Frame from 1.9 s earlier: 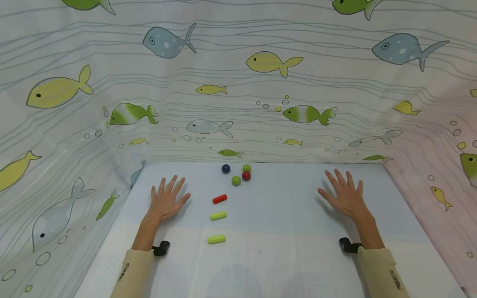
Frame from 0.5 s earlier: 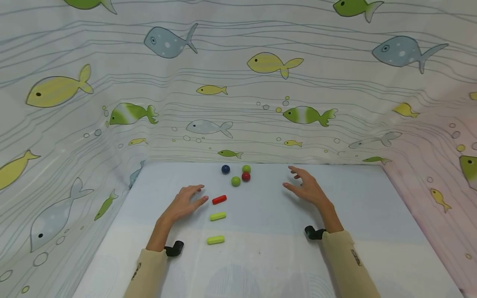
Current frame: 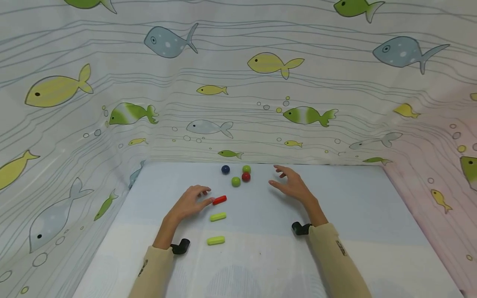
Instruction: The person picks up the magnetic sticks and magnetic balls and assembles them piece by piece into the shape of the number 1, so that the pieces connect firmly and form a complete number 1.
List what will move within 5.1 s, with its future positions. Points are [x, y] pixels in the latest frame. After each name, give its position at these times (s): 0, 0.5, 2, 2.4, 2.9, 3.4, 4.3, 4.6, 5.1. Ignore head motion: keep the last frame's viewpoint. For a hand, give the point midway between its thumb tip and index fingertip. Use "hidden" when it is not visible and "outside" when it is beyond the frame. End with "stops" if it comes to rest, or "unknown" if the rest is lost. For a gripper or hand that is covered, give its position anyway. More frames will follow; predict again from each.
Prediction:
red magnetic stick: [219, 199] [219, 199] [221, 199] [221, 200] [224, 199] [232, 194] [241, 191] [246, 190] [255, 189]
red magnetic ball: [246, 177] [246, 177] [246, 176] [246, 177] [248, 178] [249, 181] [247, 184] [250, 183] [258, 180]
left hand: [207, 197] [211, 200] [214, 203] [214, 203] [217, 202] [226, 197] [234, 195] [240, 196] [245, 194]
right hand: [267, 174] [255, 174] [242, 176] [242, 176] [244, 177] [245, 181] [243, 184] [247, 182] [255, 179]

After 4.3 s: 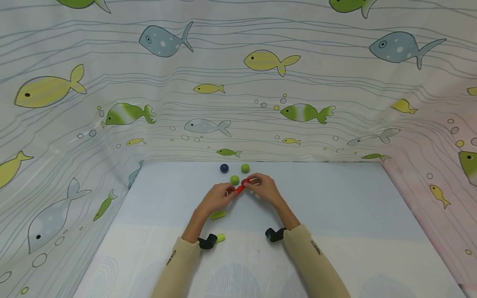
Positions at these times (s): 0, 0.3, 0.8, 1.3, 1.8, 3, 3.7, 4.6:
red magnetic stick: [239, 190] [245, 189] [253, 187] [262, 181] [264, 179] stops
red magnetic ball: [245, 182] [249, 181] [256, 178] [264, 171] stops
green magnetic ball: [235, 180] [235, 180] [235, 180] [235, 180] [235, 180] [234, 180] [237, 180] [258, 186]
left hand: [233, 194] [238, 194] [243, 192] [236, 190] [229, 186] [229, 180] [233, 181] [255, 186]
right hand: [242, 183] [245, 181] [253, 177] [261, 170] [262, 168] stops

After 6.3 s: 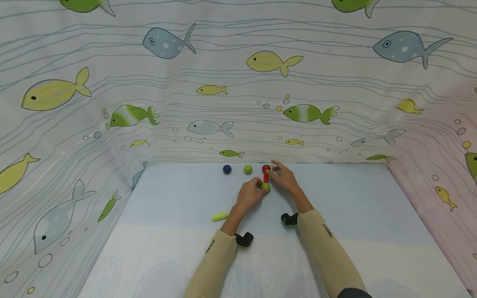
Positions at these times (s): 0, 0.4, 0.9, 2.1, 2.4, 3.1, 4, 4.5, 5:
yellow-green magnetic stick: [219, 217] [219, 217] [219, 217] [219, 217] [219, 217] [219, 217] [224, 216] [239, 208] [253, 202]
left hand: [261, 188] [261, 188] [260, 188] [246, 197] [236, 204] [220, 214] [221, 217] [236, 208] [251, 200]
right hand: [266, 167] [265, 172] [263, 182] stops

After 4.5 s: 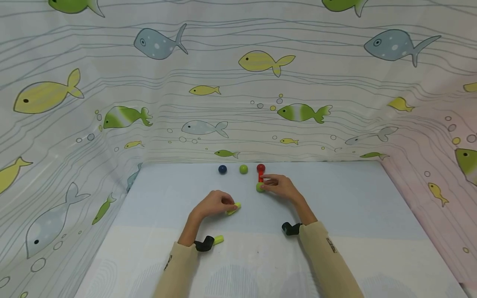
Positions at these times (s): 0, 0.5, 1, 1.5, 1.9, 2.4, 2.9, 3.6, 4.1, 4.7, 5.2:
green magnetic ball: [244, 169] [244, 169] [244, 169] [244, 169] [244, 169] [244, 169] [244, 169] [244, 169] [244, 169] [244, 172] [248, 178]
yellow-green magnetic stick: [234, 209] [248, 202] [256, 198] [259, 199] stops
left hand: [231, 209] [246, 200] [253, 196] [255, 197] [256, 196] [257, 195] [246, 184] [237, 169] [239, 168] [240, 172] [243, 179]

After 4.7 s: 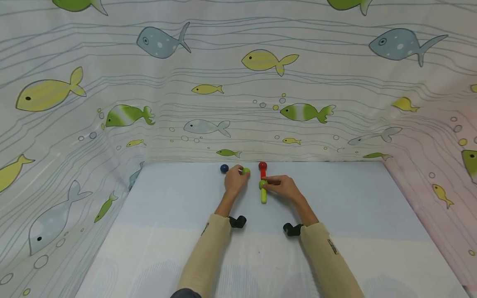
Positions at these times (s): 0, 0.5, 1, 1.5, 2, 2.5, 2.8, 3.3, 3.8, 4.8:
green magnetic ball: [246, 171] [250, 178] [250, 186] [251, 192] [254, 201] [258, 205] [261, 206] stops
left hand: [242, 172] [245, 178] [247, 186] [247, 193] [250, 202] [254, 205] [255, 204] stops
right hand: [259, 183] [259, 183] [259, 183] [259, 183] [259, 183] [260, 182] [260, 183] [259, 183] [259, 183] [257, 196]

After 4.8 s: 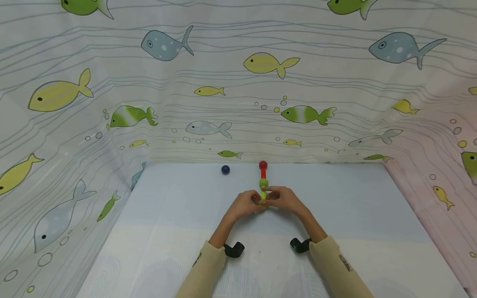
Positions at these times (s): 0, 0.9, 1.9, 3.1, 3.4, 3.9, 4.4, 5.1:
yellow-green magnetic stick: [220, 239] [220, 239] [220, 239] [222, 239] [234, 233] [248, 221] [257, 219] [261, 217]
left hand: [259, 205] [243, 205] [218, 238] [220, 239] [231, 232] [245, 219] [252, 216] [255, 216]

